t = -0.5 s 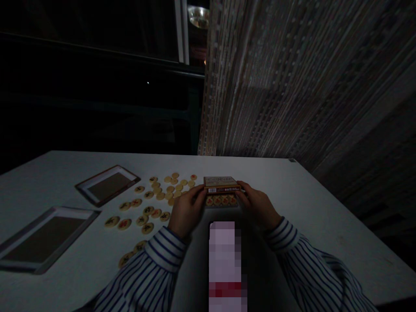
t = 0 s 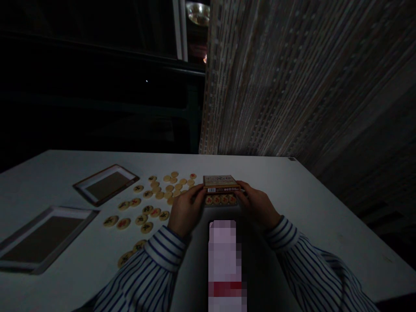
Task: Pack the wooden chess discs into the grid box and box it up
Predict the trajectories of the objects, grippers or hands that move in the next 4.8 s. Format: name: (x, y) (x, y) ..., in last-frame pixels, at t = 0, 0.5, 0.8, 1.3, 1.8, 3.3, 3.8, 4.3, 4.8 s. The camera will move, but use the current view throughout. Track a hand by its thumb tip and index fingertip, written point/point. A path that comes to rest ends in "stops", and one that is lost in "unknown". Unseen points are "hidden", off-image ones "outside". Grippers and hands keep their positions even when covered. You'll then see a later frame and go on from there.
left hand: (205, 191)/(206, 185) (205, 191)/(206, 185) (205, 193)/(205, 186) (205, 193)/(206, 188) (206, 193)/(206, 190) (207, 195)/(208, 194) (207, 197)/(207, 196) stops
right hand: (237, 193)/(235, 182) (237, 194)/(235, 183) (237, 195)/(235, 183) (236, 197)/(234, 185) (236, 197)/(234, 186) (236, 201)/(235, 190) (236, 201)/(235, 192) stops

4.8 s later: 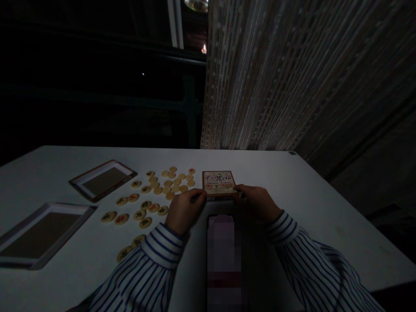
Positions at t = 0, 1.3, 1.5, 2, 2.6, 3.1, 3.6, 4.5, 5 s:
left hand: (205, 194)/(207, 194) (207, 200)/(207, 191) (207, 200)/(207, 191) (206, 201)/(208, 193) (209, 200)/(209, 195) (209, 198)/(210, 194) (213, 189)/(211, 185) (211, 198)/(213, 187) (205, 271)/(213, 216)
right hand: (236, 196)/(234, 189) (236, 197)/(233, 189) (236, 197)/(234, 190) (236, 198)/(233, 193) (236, 199)/(234, 194) (236, 195)/(232, 188) (234, 196)/(229, 188) (242, 212)/(239, 213) (238, 272)/(242, 267)

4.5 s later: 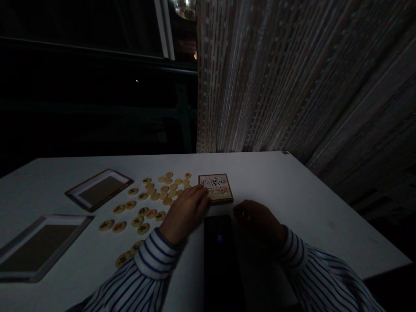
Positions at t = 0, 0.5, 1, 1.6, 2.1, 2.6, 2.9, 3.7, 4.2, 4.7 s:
left hand: (207, 200)/(209, 190) (204, 272)/(209, 218) (204, 274)/(212, 219) (205, 269)/(211, 219) (206, 268)/(213, 219) (201, 233)/(205, 215) (200, 208)/(203, 197) (213, 192)/(211, 184) (213, 190)/(210, 183) unknown
right hand: (238, 213)/(235, 214) (236, 271)/(239, 266) (238, 255)/(243, 263) (232, 247)/(233, 235) (234, 239)/(234, 227) (235, 239)/(234, 227) (241, 219)/(239, 206) (229, 198)/(225, 190) (223, 184)/(220, 179) (228, 187)/(225, 183)

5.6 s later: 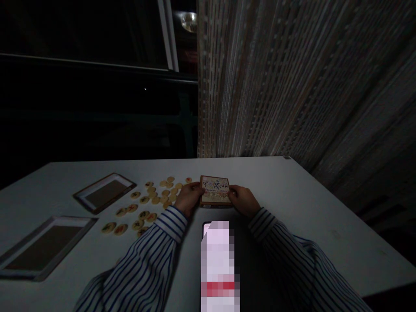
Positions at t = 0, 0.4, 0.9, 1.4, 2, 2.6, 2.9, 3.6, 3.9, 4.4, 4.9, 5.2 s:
Chinese chess box with printed lid: (215, 191) (215, 190) (221, 187) (229, 182) (260, 175) (266, 173) stops
left hand: (206, 190)/(201, 182) (206, 189)/(203, 181) (209, 187)/(213, 184) (218, 182)/(220, 180) (251, 174)/(252, 174) (258, 172)/(256, 173) (257, 173)/(254, 171) (269, 181)/(259, 171) (265, 180)/(256, 168) (262, 183)/(253, 168) (261, 185)/(255, 168) (259, 185)/(256, 170)
right hand: (230, 192)/(226, 189) (230, 190)/(228, 187) (235, 182)/(231, 181) (243, 179)/(239, 179) (271, 174)/(268, 174) (275, 172)/(274, 173) (274, 172)/(272, 174) (274, 171)/(272, 172) (272, 173)/(269, 167) (270, 173)/(267, 165) (269, 173)/(267, 165) (269, 184)/(268, 171)

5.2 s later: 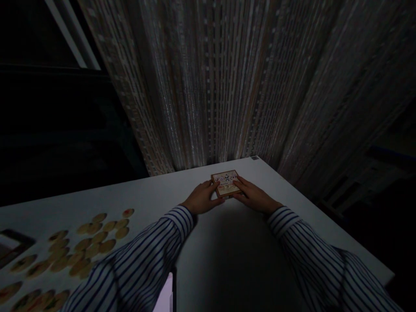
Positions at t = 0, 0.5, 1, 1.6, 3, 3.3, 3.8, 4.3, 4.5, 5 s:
left hand: (224, 201)/(221, 182) (223, 200)/(220, 182) (222, 198)/(220, 183) (223, 199)/(220, 183) (223, 199)/(219, 183) (223, 199)/(220, 182) (214, 199)/(210, 185) (185, 207)/(188, 197) (182, 215)/(186, 205) (219, 202)/(223, 192)
right hand: (236, 196)/(234, 180) (237, 197)/(234, 180) (241, 194)/(235, 182) (241, 194)/(236, 182) (241, 194)/(236, 182) (241, 195)/(237, 182) (248, 186)/(245, 177) (248, 184)/(243, 176) (239, 191)/(239, 179) (246, 188)/(242, 182)

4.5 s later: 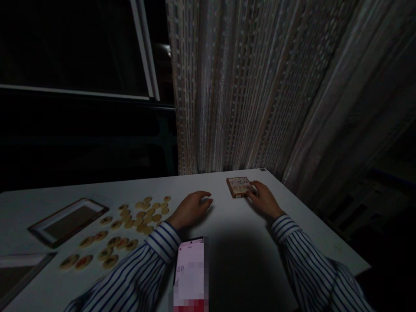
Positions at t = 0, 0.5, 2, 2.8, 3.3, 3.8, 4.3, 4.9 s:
left hand: (212, 199)/(212, 195) (234, 198)/(236, 191) (223, 190)/(222, 189) (169, 235)/(174, 229) (168, 238)/(174, 233) (154, 251)/(161, 244) outside/(33, 304) outside
right hand: (249, 191)/(249, 183) (255, 190)/(252, 186) (250, 188)/(248, 184) (200, 215)/(196, 212) (201, 224)/(197, 220) (200, 222)/(198, 219) (150, 227)/(148, 225) (69, 258)/(64, 263)

